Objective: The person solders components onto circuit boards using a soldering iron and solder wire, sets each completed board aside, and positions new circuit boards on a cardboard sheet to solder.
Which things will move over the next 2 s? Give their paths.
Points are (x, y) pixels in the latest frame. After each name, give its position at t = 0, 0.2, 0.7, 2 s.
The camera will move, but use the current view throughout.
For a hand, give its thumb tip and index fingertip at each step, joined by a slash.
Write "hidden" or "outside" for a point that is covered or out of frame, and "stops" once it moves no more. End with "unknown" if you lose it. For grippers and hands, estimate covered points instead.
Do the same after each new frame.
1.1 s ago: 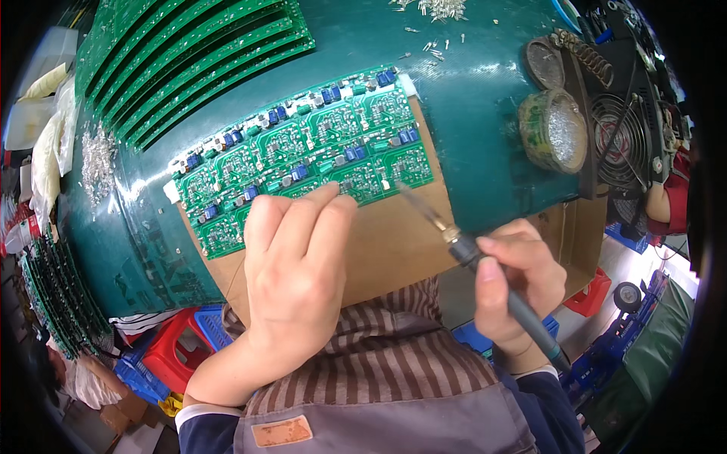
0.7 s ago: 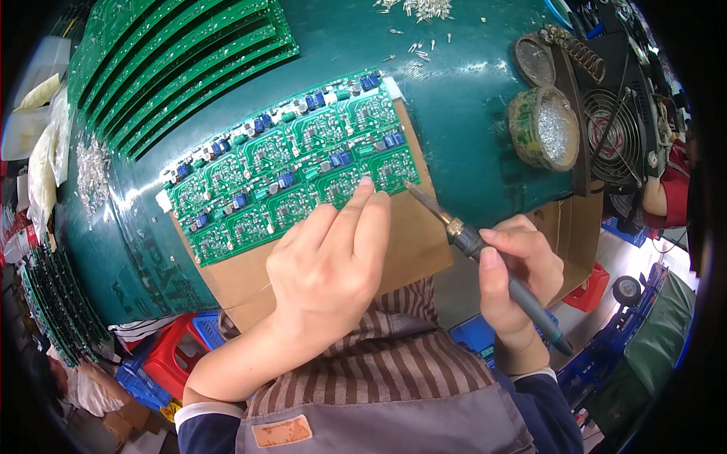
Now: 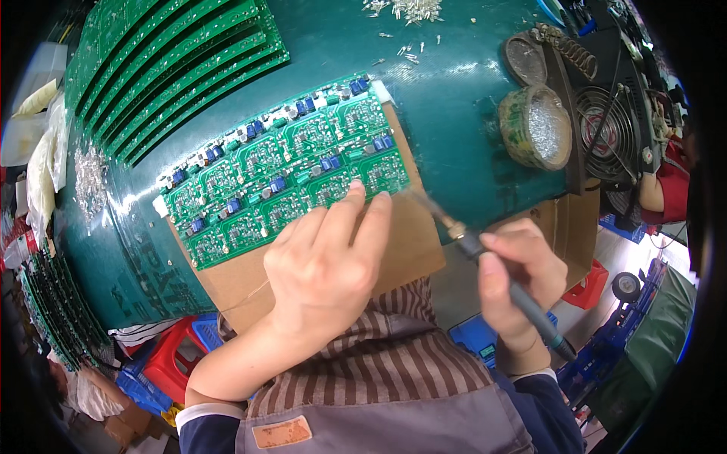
soldering iron: (488, 261) (586, 213) (337, 123) outside
green circuit board with blue components: (284, 170) (284, 170) (250, 189) outside
brown cardboard sheet: (389, 241) (389, 241) (389, 241) (276, 184)
left hand: (364, 214)/(376, 198) (368, 217)/(378, 204) (298, 254)/(284, 247) (188, 208)/(182, 197)
right hand: (478, 257)/(488, 240) (590, 217)/(597, 198) (325, 221)/(314, 133) outside

